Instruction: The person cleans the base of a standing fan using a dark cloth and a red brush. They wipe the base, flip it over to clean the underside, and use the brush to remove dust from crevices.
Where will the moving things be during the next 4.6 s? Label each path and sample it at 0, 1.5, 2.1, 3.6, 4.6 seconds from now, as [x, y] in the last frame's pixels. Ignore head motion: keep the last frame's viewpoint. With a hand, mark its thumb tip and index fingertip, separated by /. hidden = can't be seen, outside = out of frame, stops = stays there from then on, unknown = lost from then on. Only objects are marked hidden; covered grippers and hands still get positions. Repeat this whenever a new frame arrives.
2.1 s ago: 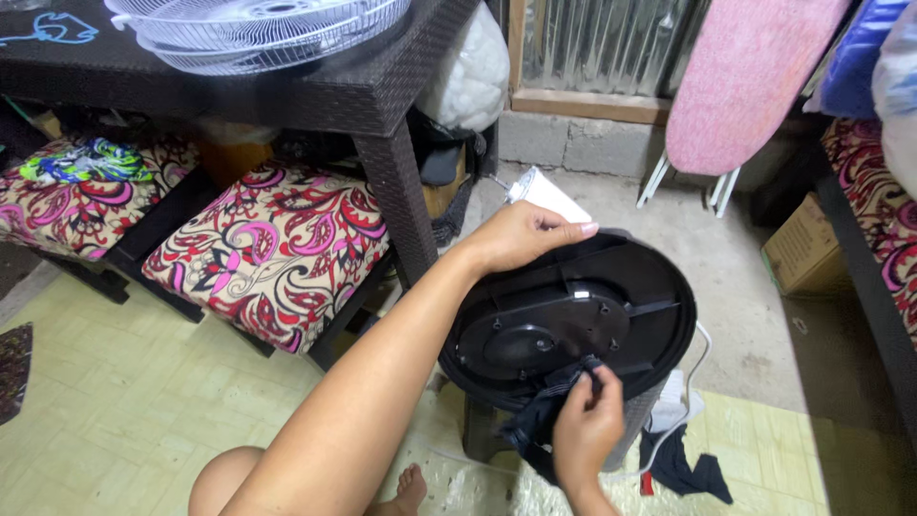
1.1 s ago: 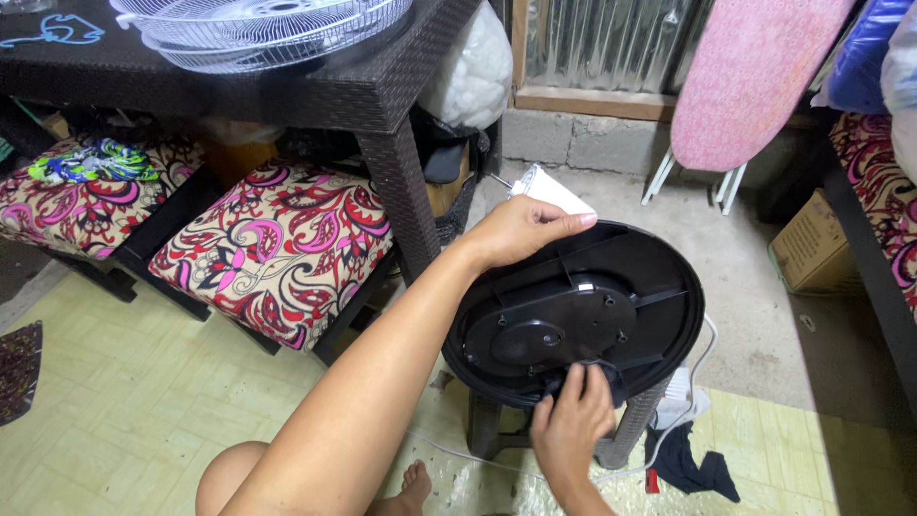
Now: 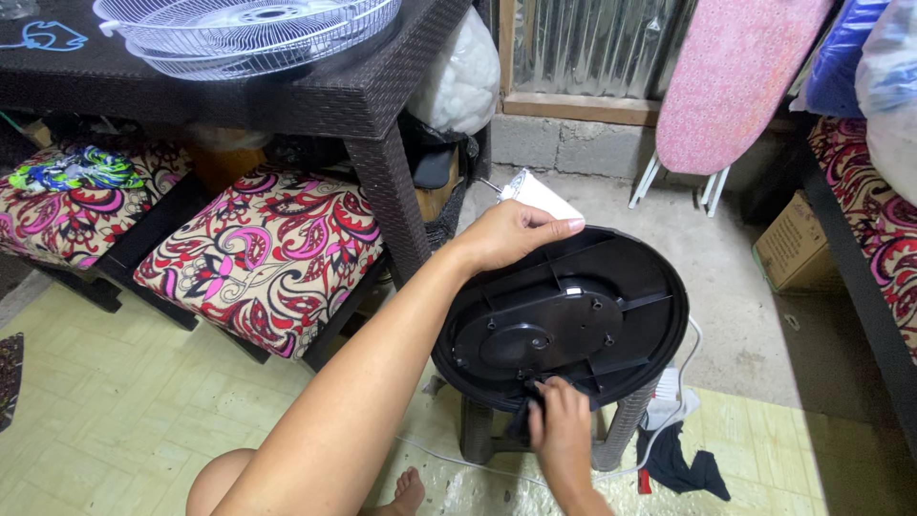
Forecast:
standing fan with black round base and white motor: [560, 315] [560, 314] [555, 322] [558, 359] [299, 349]
dark cloth with white stitching: [533, 407] [583, 393] [630, 404] [531, 334] hidden
red hand brush with white bristles: [652, 420] [652, 420] [652, 420] [652, 420] [634, 340]
left hand: [577, 229]/[566, 242] [587, 230]/[574, 243] [595, 238]/[579, 252] [534, 293]/[552, 244] [277, 453]/[235, 383]
right hand: [530, 407]/[541, 383] [560, 421]/[570, 396] [596, 423]/[595, 387] [584, 315]/[575, 280] [630, 451]/[633, 433]

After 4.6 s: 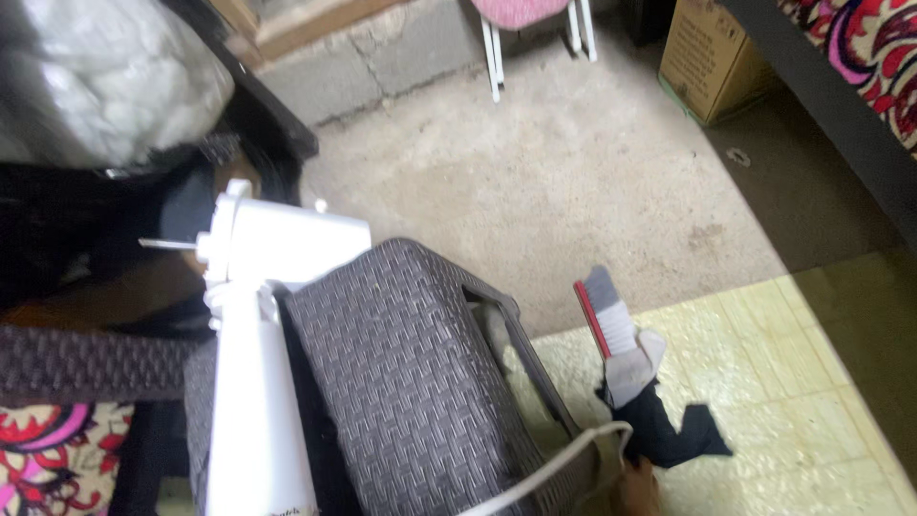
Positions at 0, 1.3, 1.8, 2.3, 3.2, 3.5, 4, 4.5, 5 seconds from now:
standing fan with black round base and white motor: [258, 394] [487, 343] [501, 338] [524, 334] stops
dark cloth with white stitching: hidden [425, 331] [442, 323] [460, 319] [464, 320] [465, 323] [464, 320] stops
red hand brush with white bristles: [609, 351] [658, 323] [508, 457] [517, 484] [553, 452] [539, 445] [556, 443] [530, 441] [568, 428]
left hand: [236, 507]/[189, 437] [418, 300]/[424, 283] [437, 287]/[439, 270] [451, 286]/[445, 284] [456, 288]/[448, 290] [455, 287]/[450, 287] stops
right hand: [617, 465]/[619, 446] [619, 439]/[608, 450] [536, 478]/[569, 456] [550, 498]/[588, 470] [586, 472]/[634, 463] [567, 467]/[617, 446] [576, 468]/[630, 458] [558, 462]/[608, 458] [599, 453]/[648, 449]

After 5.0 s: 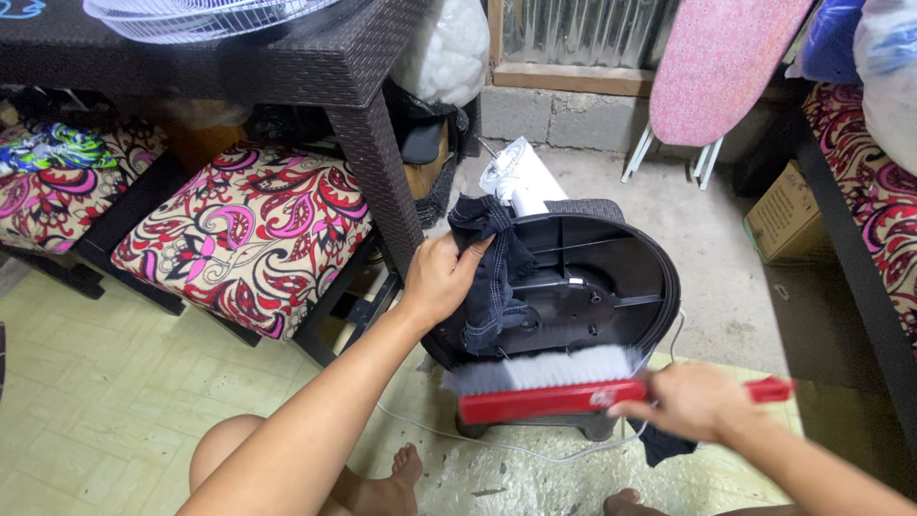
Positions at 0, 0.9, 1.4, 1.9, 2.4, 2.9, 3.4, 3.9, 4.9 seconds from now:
red hand brush with white bristles: [580, 391] [637, 406] [644, 400] [586, 412] [634, 401] [646, 401] [606, 416] [596, 421] [676, 354]
left hand: [487, 237]/[479, 238] [478, 234]/[466, 245] [486, 237]/[476, 243] [499, 245]/[486, 245] [494, 235]/[491, 233] [507, 240]/[497, 241] [490, 235]/[486, 238] [484, 237]/[490, 229] [479, 244]/[498, 251]
right hand: [612, 416]/[660, 417] [673, 434]/[712, 421] [672, 422]/[713, 418] [618, 432]/[655, 428] [657, 422]/[707, 421] [660, 425]/[712, 423] [626, 440]/[677, 448] [618, 451]/[661, 453] [721, 368]/[757, 335]

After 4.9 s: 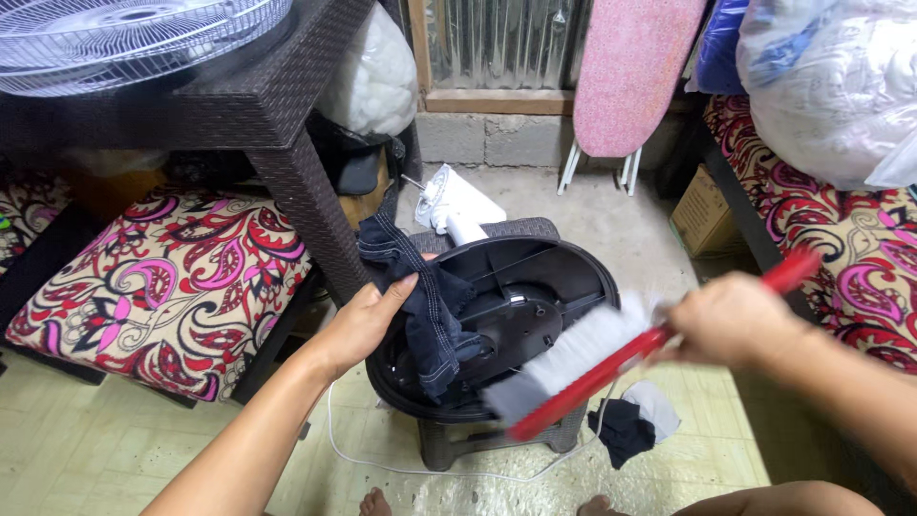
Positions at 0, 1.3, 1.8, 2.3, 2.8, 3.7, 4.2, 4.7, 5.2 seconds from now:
dark cloth with white stitching: [427, 305] [437, 297] [439, 296] [434, 299] [431, 293] [413, 302] [417, 306] [406, 298] [394, 301]
red hand brush with white bristles: [616, 358] [630, 362] [661, 350] [701, 373] [669, 340] [605, 389] [564, 408] [613, 356] [569, 366]
left hand: [414, 274]/[437, 277] [428, 275]/[450, 269] [429, 272]/[448, 265] [424, 274]/[439, 272] [418, 275]/[435, 271] [405, 274]/[429, 271] [408, 277]/[434, 272] [378, 276]/[386, 320] [362, 278]/[381, 317]
right hand: [656, 368]/[684, 331] [669, 388]/[702, 385] [705, 390]/[757, 412] [747, 412]/[796, 435] [714, 374]/[756, 381] [653, 409]/[699, 394] [596, 430]/[645, 416] [701, 409]/[724, 402] [652, 400]/[694, 412]

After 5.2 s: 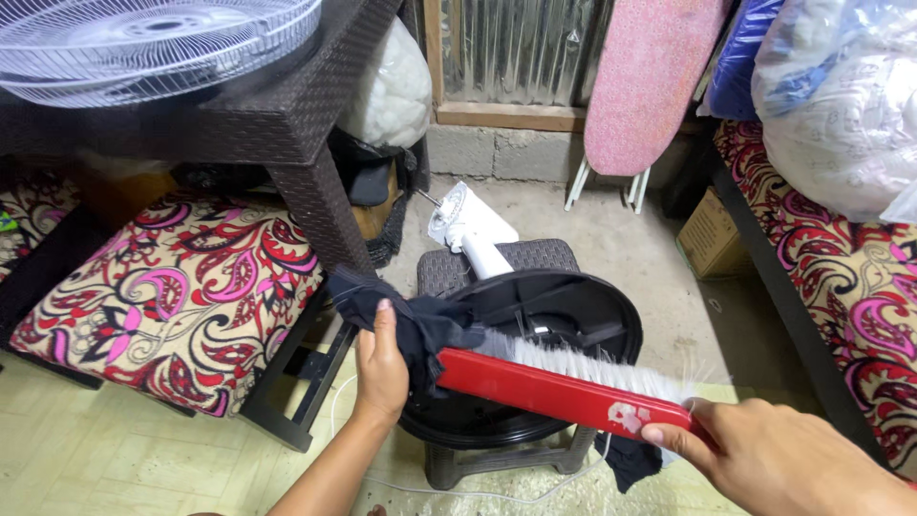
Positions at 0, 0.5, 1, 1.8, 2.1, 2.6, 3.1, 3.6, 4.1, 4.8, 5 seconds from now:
standing fan with black round base and white motor: [516, 330] [514, 345] [511, 343] [501, 349] [514, 328] [522, 322] [506, 321] [515, 317] [492, 341] [510, 375] [503, 386]
dark cloth with white stitching: [413, 324] [416, 329] [421, 317] [389, 357] [375, 359] [384, 350] [373, 365] [364, 358] [364, 372] [370, 367] [372, 366]
red hand brush with white bristles: [587, 393] [708, 384] [736, 413] [569, 371] [537, 403] [596, 376] [577, 371] [543, 380] [506, 376] [508, 332] [468, 368]
left hand: [382, 300]/[399, 339] [374, 299]/[394, 335] [391, 294]/[402, 333] [344, 312]/[391, 302] [344, 312]/[391, 301] [360, 324]/[404, 303] [367, 355]/[403, 302] [372, 352]/[410, 312] [359, 361]/[418, 321] [361, 358]/[410, 317] [358, 355]/[407, 311]
right hand: [676, 432]/[716, 443] [796, 432]/[808, 443] [814, 449]/[827, 453] [622, 442]/[626, 437] [599, 456]/[614, 451] [670, 425]/[704, 426] [662, 407]/[713, 402] [564, 402]/[616, 385] [496, 413]/[551, 371] [487, 387]/[544, 343] [472, 403]/[508, 346]

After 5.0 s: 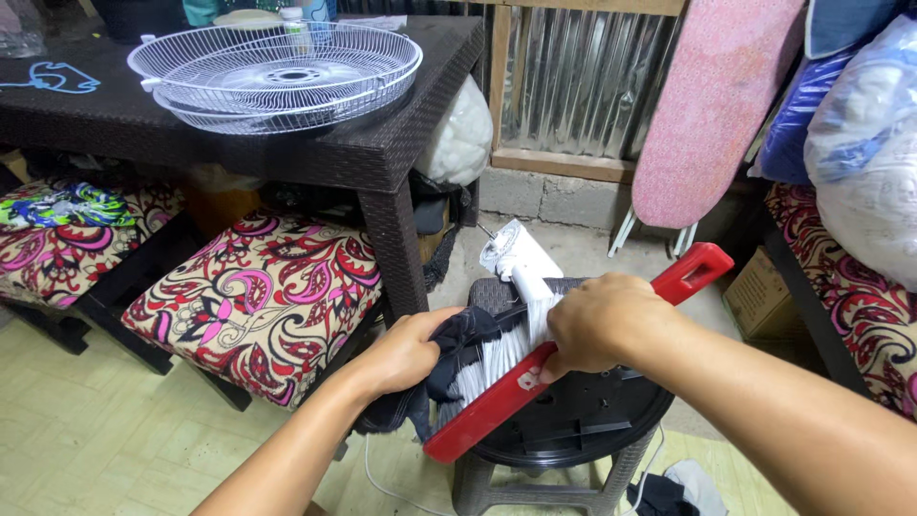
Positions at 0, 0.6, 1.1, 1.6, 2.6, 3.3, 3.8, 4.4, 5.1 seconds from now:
standing fan with black round base and white motor: [559, 390] [555, 388] [557, 384] [572, 376] [582, 367] [597, 365] [558, 366] [561, 353] [552, 351]
dark cloth with white stitching: [444, 358] [453, 351] [452, 349] [519, 332] [517, 324] [514, 323] [609, 295] [600, 328] [605, 345]
red hand brush with white bristles: [533, 365] [699, 353] [691, 366] [791, 353] [601, 304] [613, 296] stops
left hand: [433, 347]/[477, 315] [434, 344]/[478, 314] [436, 346]/[473, 316] [484, 345]/[511, 301] [503, 347]/[491, 332] [527, 347]/[480, 353] [546, 294]/[528, 296] [542, 294]/[541, 293] [542, 293]/[539, 290]
right hand: [539, 391]/[570, 351] [781, 366]/[796, 365] [746, 391]/[776, 404] [878, 410]/[908, 429] [632, 355]/[634, 343] [531, 367]/[544, 322] [587, 334]/[603, 318] [582, 352]/[592, 360] [566, 339]/[576, 323]

